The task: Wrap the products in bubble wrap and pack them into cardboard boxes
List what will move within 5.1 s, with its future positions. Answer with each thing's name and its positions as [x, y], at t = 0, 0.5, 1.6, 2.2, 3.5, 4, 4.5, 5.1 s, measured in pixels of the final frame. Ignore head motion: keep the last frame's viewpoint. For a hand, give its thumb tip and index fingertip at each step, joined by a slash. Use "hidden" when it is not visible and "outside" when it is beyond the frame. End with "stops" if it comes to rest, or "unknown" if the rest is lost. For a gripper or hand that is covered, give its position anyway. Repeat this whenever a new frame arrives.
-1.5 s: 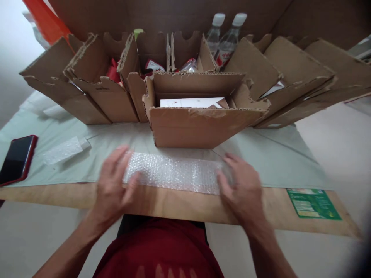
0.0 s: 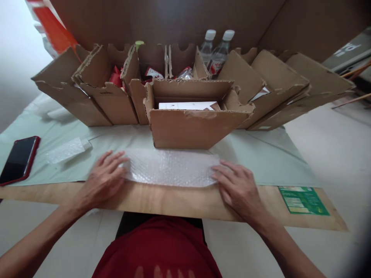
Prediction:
long bubble wrap strip: [170, 168] [166, 167] [169, 167] [183, 169] [143, 180] [138, 161] stops
short bubble wrap sheet: [67, 151] [67, 151] [59, 128] [59, 131] stops
left hand: [121, 173]/[124, 175] [164, 189]/[165, 159] [93, 144]/[86, 128] [131, 170]/[133, 158] [110, 202]/[125, 185] [126, 180]/[120, 161] [130, 183]/[119, 163] [128, 177]/[129, 168]
right hand: [225, 180]/[211, 177] [163, 181]/[159, 162] [196, 177]/[192, 163] [231, 174]/[223, 166] [156, 214]/[150, 209] [160, 192]/[152, 181] [153, 184]/[144, 182] [150, 184]/[142, 179]

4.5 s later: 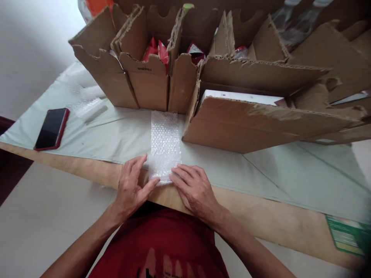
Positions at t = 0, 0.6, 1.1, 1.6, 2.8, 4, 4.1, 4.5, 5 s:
long bubble wrap strip: [165, 152] [166, 153] [167, 159] [166, 169] [187, 184] [314, 101] [309, 102] [313, 106] [318, 110]
left hand: [155, 175]/[149, 154] [153, 169]/[155, 160] [153, 172]/[157, 161] [154, 181]/[158, 168] [181, 194]/[181, 173] [195, 159]/[198, 157] [195, 160]/[198, 158] [195, 160]/[198, 158] [185, 148]/[183, 142]
right hand: [178, 181]/[168, 177] [176, 181]/[168, 175] [177, 179]/[173, 168] [179, 182]/[174, 171] [197, 188]/[195, 178] [318, 101]/[314, 107] [313, 100]/[306, 109] [297, 107]/[297, 118] outside

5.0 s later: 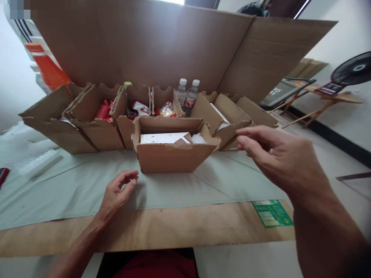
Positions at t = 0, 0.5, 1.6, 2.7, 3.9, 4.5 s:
long bubble wrap strip: [198, 139] [198, 139] [184, 144] [218, 172] hidden hidden
cardboard box holding a white carton: [171, 148] [171, 148] [152, 150] [194, 169] [210, 150] [195, 131]
left hand: [137, 179]/[137, 173] [148, 168]/[137, 149] [129, 181]/[115, 155] [157, 178]/[154, 162] [169, 188]/[170, 173] [169, 188]/[170, 174]
right hand: [237, 136]/[232, 135] [200, 158]/[204, 137] [184, 174]/[187, 160] [218, 197]/[219, 165] [198, 176]/[235, 167] [186, 151]/[216, 142]

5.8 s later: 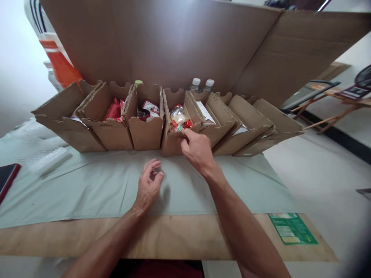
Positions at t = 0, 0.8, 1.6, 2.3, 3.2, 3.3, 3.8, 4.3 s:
cardboard box holding a white carton: [209, 120] [209, 120] [209, 120] [209, 120] [209, 120] [209, 120] [207, 128] [217, 199]
cardboard box holding a snack packet: [179, 124] [228, 195] [188, 171] [180, 170] [105, 156] [103, 157] [109, 159] [109, 159]
left hand: [160, 171]/[161, 164] [173, 205]/[173, 180] [156, 195]/[152, 179] [151, 193]/[146, 179] [100, 184]/[84, 175] [101, 190]/[78, 177] [124, 224]/[109, 205] [155, 229]/[151, 208]
right hand: [182, 139]/[178, 140] [242, 237]/[239, 214] [212, 191]/[214, 179] [207, 196]/[207, 185] [170, 175]/[166, 156] [195, 159]/[192, 143] [216, 140]/[208, 136] [305, 268]/[291, 248]

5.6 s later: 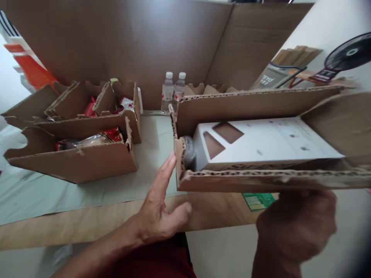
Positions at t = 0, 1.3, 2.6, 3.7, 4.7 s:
long bubble wrap strip: [188, 151] [173, 157] hidden hidden hidden
short bubble wrap sheet: [26, 161] [26, 161] [26, 161] [26, 161] [42, 167]
cardboard box holding a white carton: [261, 147] [178, 140] [175, 98] stops
cardboard box holding a snack packet: [84, 152] [84, 152] [84, 152] [191, 139] [185, 138]
left hand: [180, 193]/[168, 155] [165, 168]/[164, 167] [71, 187]/[40, 174] [157, 164]/[152, 142] [65, 180]/[68, 172]
right hand: [282, 179]/[268, 169] [196, 140]/[188, 139] [158, 160]/[156, 150] unknown

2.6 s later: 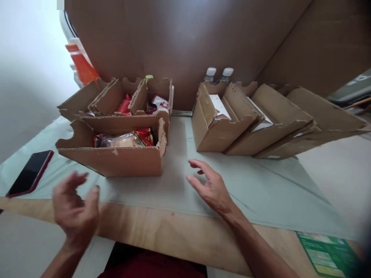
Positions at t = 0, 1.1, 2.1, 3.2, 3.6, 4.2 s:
short bubble wrap sheet: hidden [66, 150] [67, 159] [121, 189] [141, 194] [141, 192]
cardboard box holding a snack packet: [121, 148] [239, 160] [227, 156] stops
left hand: [102, 185]/[79, 169] [188, 180]/[183, 151] [97, 172]/[100, 165] [128, 197]/[133, 191] [144, 193]/[153, 182] [129, 181]/[134, 173]

